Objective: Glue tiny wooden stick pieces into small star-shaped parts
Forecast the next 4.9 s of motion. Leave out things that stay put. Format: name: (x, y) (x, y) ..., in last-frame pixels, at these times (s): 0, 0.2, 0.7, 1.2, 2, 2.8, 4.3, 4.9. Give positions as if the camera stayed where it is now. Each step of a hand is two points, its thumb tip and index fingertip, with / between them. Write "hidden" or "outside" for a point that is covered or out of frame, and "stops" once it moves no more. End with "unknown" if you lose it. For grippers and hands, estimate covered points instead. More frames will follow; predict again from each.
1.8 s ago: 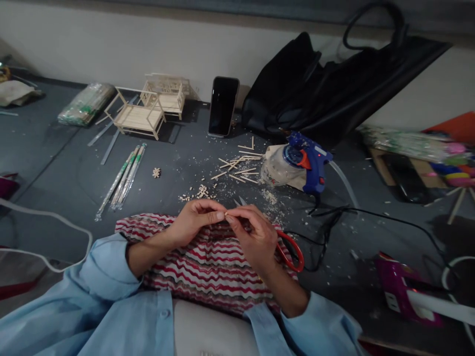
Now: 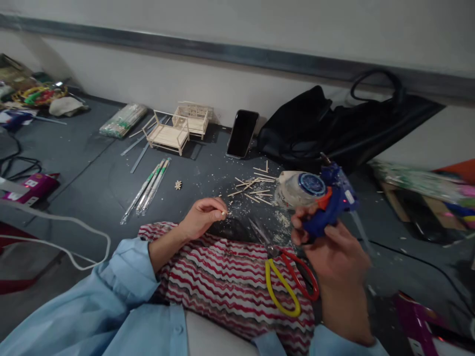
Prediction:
blue hot glue gun: (335, 198) (302, 212) (271, 224) (273, 225) (272, 225) (274, 224) (316, 192) (304, 199)
partly built tiny wooden star: (226, 213) (224, 208) (224, 206) (226, 208) (227, 210) (229, 210) (206, 191) (210, 200)
left hand: (224, 214)/(224, 212) (222, 209)/(223, 208) (224, 207)/(222, 206) (227, 210)/(225, 207) (227, 212)/(226, 208) (230, 212)/(228, 208) (207, 192)/(206, 189) (209, 201)/(210, 196)
right hand: (323, 217)/(311, 210) (285, 220)/(284, 217) (260, 228)/(258, 227) (262, 228)/(260, 226) (261, 228)/(259, 236) (263, 227)/(260, 235) (321, 190)/(320, 207) (303, 204)/(304, 221)

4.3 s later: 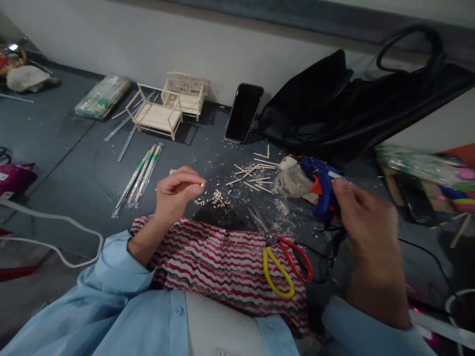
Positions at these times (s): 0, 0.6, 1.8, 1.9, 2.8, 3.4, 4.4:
blue hot glue gun: (324, 182) (309, 189) (280, 198) stops
partly built tiny wooden star: (203, 185) (208, 195) (215, 196) (215, 196) (222, 197) (229, 207) (230, 211)
left hand: (204, 187)/(203, 182) (207, 197)/(208, 191) (214, 197)/(215, 192) (214, 198)/(216, 192) (222, 200)/(223, 195) (229, 210)/(230, 206) (230, 212)/(231, 209)
right hand: (329, 179)/(326, 197) (308, 194)/(306, 211) (298, 207)/(292, 209) unknown

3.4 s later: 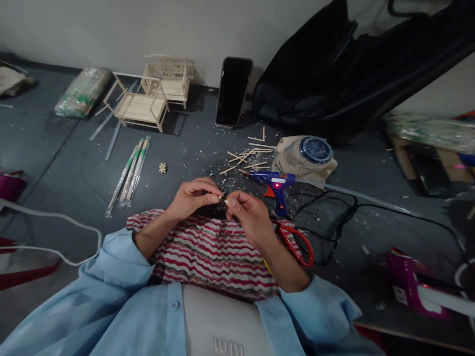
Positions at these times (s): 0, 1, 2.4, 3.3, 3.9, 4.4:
partly built tiny wooden star: (221, 197) (223, 201) (223, 200) (208, 177) (214, 185) (215, 184)
left hand: (221, 200)/(222, 195) (222, 202)/(224, 198) (222, 201)/(224, 197) (207, 179)/(209, 181) (211, 185)/(212, 185) (211, 185)/(214, 185)
right hand: (227, 197)/(227, 206) (225, 197)/(225, 205) (225, 196)/(225, 206) (226, 196)/(227, 205) (227, 198)/(230, 195) (221, 205)/(212, 191)

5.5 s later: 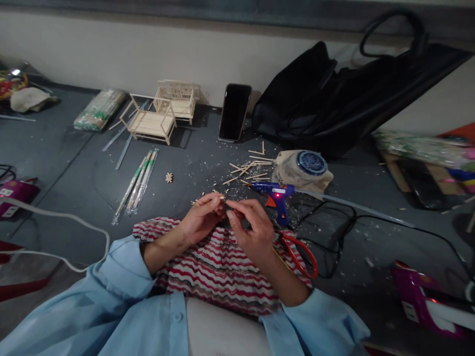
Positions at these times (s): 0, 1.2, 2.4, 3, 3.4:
blue hot glue gun: (278, 192) (278, 192) (269, 195) (274, 196) (264, 201)
partly built tiny wooden star: (223, 198) (225, 202) (210, 186) stops
left hand: (220, 198)/(222, 198) (223, 202)/(224, 204) (210, 186)/(212, 189) stops
right hand: (231, 212)/(224, 201) (237, 210)/(231, 199) (258, 206)/(260, 203) (262, 206)/(258, 202) (255, 207)/(249, 206)

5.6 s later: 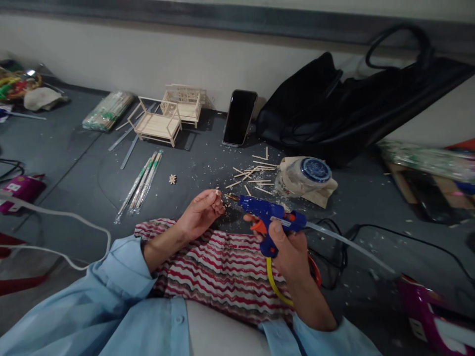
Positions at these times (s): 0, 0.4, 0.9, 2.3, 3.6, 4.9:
blue hot glue gun: (275, 216) (328, 196) (326, 176) (325, 192) (321, 166) (321, 166)
partly built tiny wooden star: (217, 192) (209, 183) (208, 184) (212, 187) (210, 184) (209, 184)
left hand: (218, 193)/(219, 196) (207, 185)/(207, 183) (207, 187)/(207, 184) (211, 188)/(211, 188) (210, 185)/(211, 185) (210, 184)/(211, 186)
right hand: (271, 216)/(255, 220) (312, 202)/(316, 207) (315, 172)/(313, 184) (343, 188)/(329, 208) (232, 193)/(227, 193) (229, 211)/(224, 209)

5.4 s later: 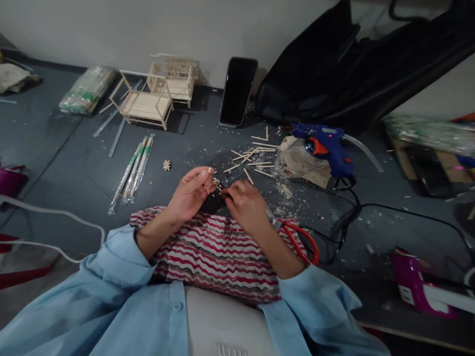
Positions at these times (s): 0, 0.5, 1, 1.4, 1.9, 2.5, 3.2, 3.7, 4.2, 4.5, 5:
partly built tiny wooden star: (209, 170) (216, 174) (224, 185) stops
left hand: (211, 169)/(211, 171) (215, 175)/(216, 175) (222, 184)/(223, 184) (225, 187)/(225, 186) (226, 189)/(225, 187) (227, 189)/(225, 187) (227, 189)/(225, 187) (223, 185)/(222, 183) (226, 189)/(224, 186) stops
right hand: (225, 195)/(222, 194) (228, 189)/(226, 192) (230, 189)/(229, 196) (230, 189)/(230, 197) (230, 190)/(230, 197) (231, 189)/(231, 198) (230, 188)/(231, 198) (230, 190)/(232, 195) (229, 190)/(230, 196) (231, 191)/(233, 194) (232, 192)/(235, 192)

